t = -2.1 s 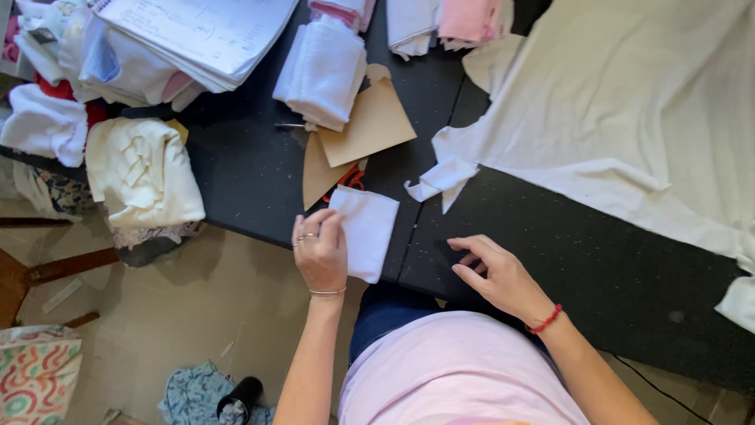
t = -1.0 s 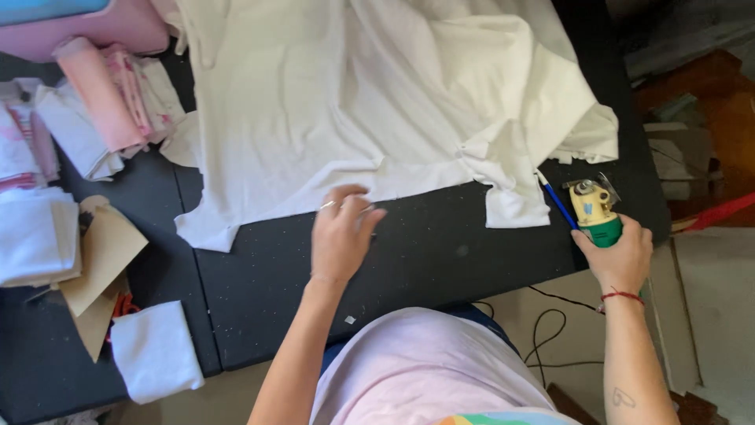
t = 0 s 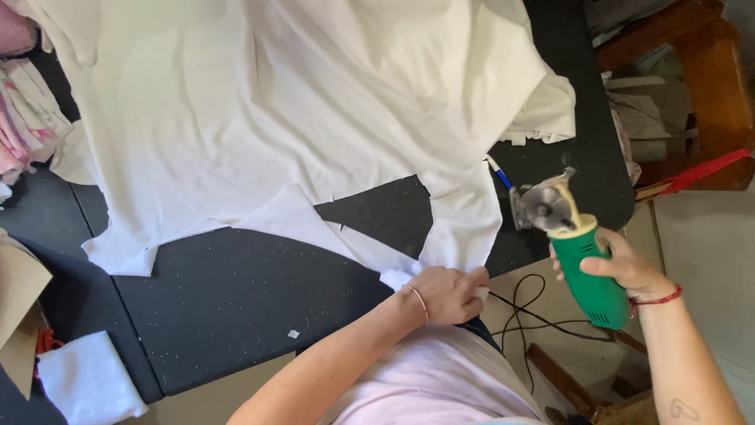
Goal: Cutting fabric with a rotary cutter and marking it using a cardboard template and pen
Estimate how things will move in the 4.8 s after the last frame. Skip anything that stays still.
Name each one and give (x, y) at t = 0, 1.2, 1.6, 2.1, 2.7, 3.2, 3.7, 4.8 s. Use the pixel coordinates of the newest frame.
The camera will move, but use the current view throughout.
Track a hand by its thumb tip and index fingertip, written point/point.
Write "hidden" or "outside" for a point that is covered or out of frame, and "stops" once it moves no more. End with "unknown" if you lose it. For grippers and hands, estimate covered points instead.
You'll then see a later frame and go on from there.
large white fabric sheet: (301, 100) (300, 121) stops
green electric rotary cutter: (578, 254) (538, 164) (548, 169) (494, 160) (517, 218) (477, 270) (280, 323) (287, 291)
white fabric scrap: (407, 266) (404, 281) (399, 280) (398, 279) (378, 274) (224, 336) outside (137, 364)
left hand: (477, 300)/(480, 287) (477, 277)/(479, 244) (474, 261)/(480, 234) (472, 262)/(480, 235) (396, 306)/(391, 282) (213, 357)/(214, 368) outside (156, 365)/(147, 360)
right hand: (582, 266)/(560, 245) (554, 193)/(536, 164) (562, 199)/(541, 163) (517, 185)/(491, 158) (524, 245)/(516, 207) (476, 286)/(485, 253) (313, 321)/(304, 277) (303, 294)/(302, 267)

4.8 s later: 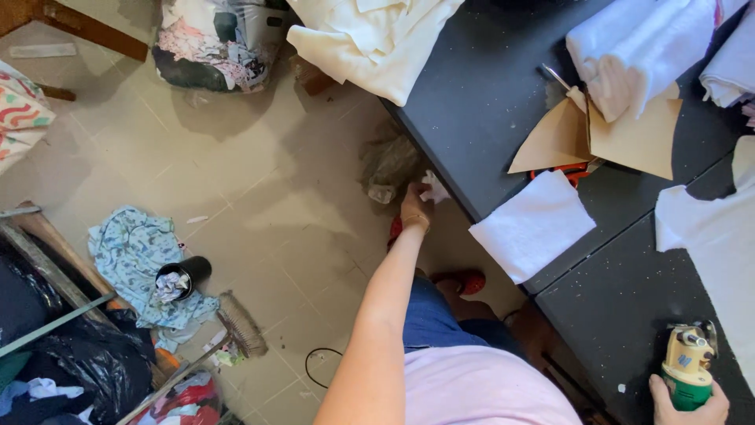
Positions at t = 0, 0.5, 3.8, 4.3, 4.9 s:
large white fabric sheet: (722, 254) (722, 254) (751, 353) outside (738, 302)
green electric rotary cutter: (688, 380) (681, 378) outside stops
left hand: (428, 202)/(426, 190) (400, 232)/(400, 226) (640, 363)/(621, 360) outside outside

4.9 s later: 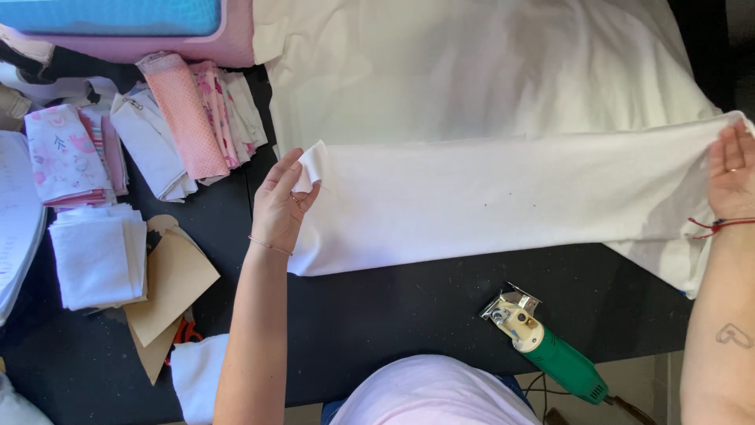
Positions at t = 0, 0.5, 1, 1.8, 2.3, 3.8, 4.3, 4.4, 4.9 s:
large white fabric sheet: (490, 148) (488, 164) (481, 168) (488, 191) (486, 183) (475, 156) (475, 148) (474, 147) (473, 156)
left hand: (299, 167)/(298, 154) (286, 261)/(264, 256) (278, 269)/(267, 280) (265, 333)/(269, 324) (296, 295)/(289, 295) (291, 234)/(282, 236) (293, 240)/(295, 236) (292, 239)/(294, 235) (265, 237)/(266, 237)
right hand: outside/(744, 130) (624, 238)/(629, 245) (603, 228)/(609, 231) (617, 275)/(621, 276) (581, 260)/(584, 261) (659, 190)/(657, 178) (653, 169)/(640, 158) (647, 167)/(636, 143) (733, 165)/(731, 160)

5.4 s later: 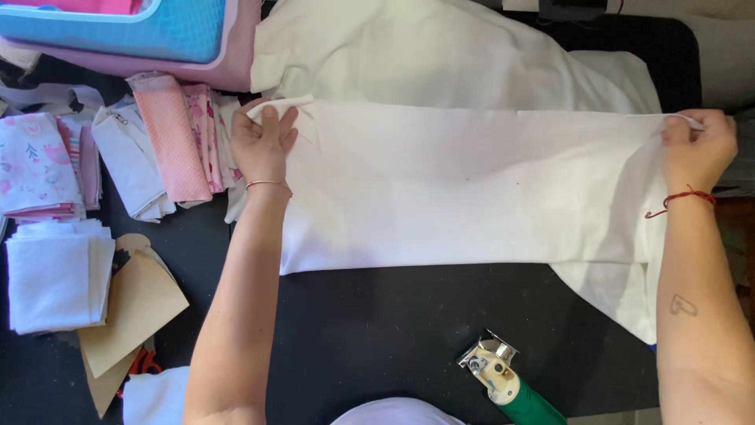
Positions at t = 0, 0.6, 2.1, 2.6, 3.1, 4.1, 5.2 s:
large white fabric sheet: (466, 153) (472, 167) (479, 149) (491, 239) (480, 249) (450, 235) (450, 235)
folded rectangular cardboard template: (133, 309) (133, 309) (133, 309) (133, 309) (133, 309) (133, 309) (309, 339)
blue pen with white cap: hidden hidden (705, 387) hidden hidden hidden (331, 424)
left hand: (266, 107)/(266, 105) (280, 282)/(272, 273) (156, 315)/(124, 205) (301, 354)/(285, 337) (274, 394)/(245, 392) (252, 211)/(225, 201) (311, 387)/(305, 369)
right hand: (678, 121)/(684, 117) (637, 272)/(618, 283) unknown

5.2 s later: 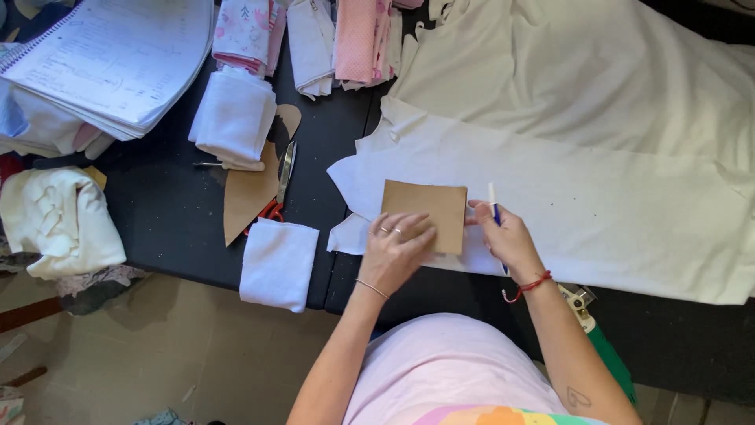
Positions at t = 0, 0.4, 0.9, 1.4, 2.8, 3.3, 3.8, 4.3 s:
large white fabric sheet: (566, 159) (566, 159) (566, 159) (566, 159) (594, 173) (590, 120) (560, 116) (560, 116)
folded rectangular cardboard template: (425, 215) (427, 218) (439, 267) (445, 200) (299, 148) stops
blue pen with white cap: (497, 218) (481, 223) (507, 235) (495, 205) outside outside (702, 62) (501, 146)
left hand: (426, 246)/(427, 227) (405, 248)/(386, 210) (409, 245)/(406, 251) (423, 193)/(410, 160) (396, 226)/(393, 226) (410, 111)/(410, 113) (482, 149)/(491, 130) (314, 176)/(285, 166)
right hand: (478, 206)/(470, 205) (460, 238)/(464, 228) (474, 263)/(474, 253) (466, 231)/(488, 202) outside outside (671, 151)/(653, 159) (479, 173)/(465, 184)

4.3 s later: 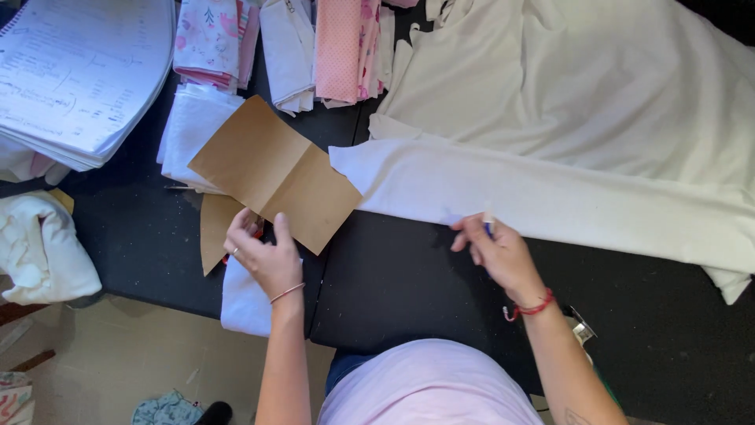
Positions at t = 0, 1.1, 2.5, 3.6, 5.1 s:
large white fabric sheet: (554, 148) (554, 148) (527, 132) (549, 140) (549, 140)
folded rectangular cardboard template: (277, 175) (444, 186) (424, 175) stops
blue pen with white cap: (488, 229) (494, 203) (485, 198) (549, 195) (398, 175)
left hand: (289, 215)/(255, 206) (363, 185)/(372, 178) (412, 213)/(416, 206) (457, 220)/(460, 201) (450, 207)/(448, 194)
right hand: (470, 218)/(455, 227) (474, 204)/(498, 183) (464, 201)/(488, 174) (553, 176)/(533, 184) (387, 189)/(392, 189)

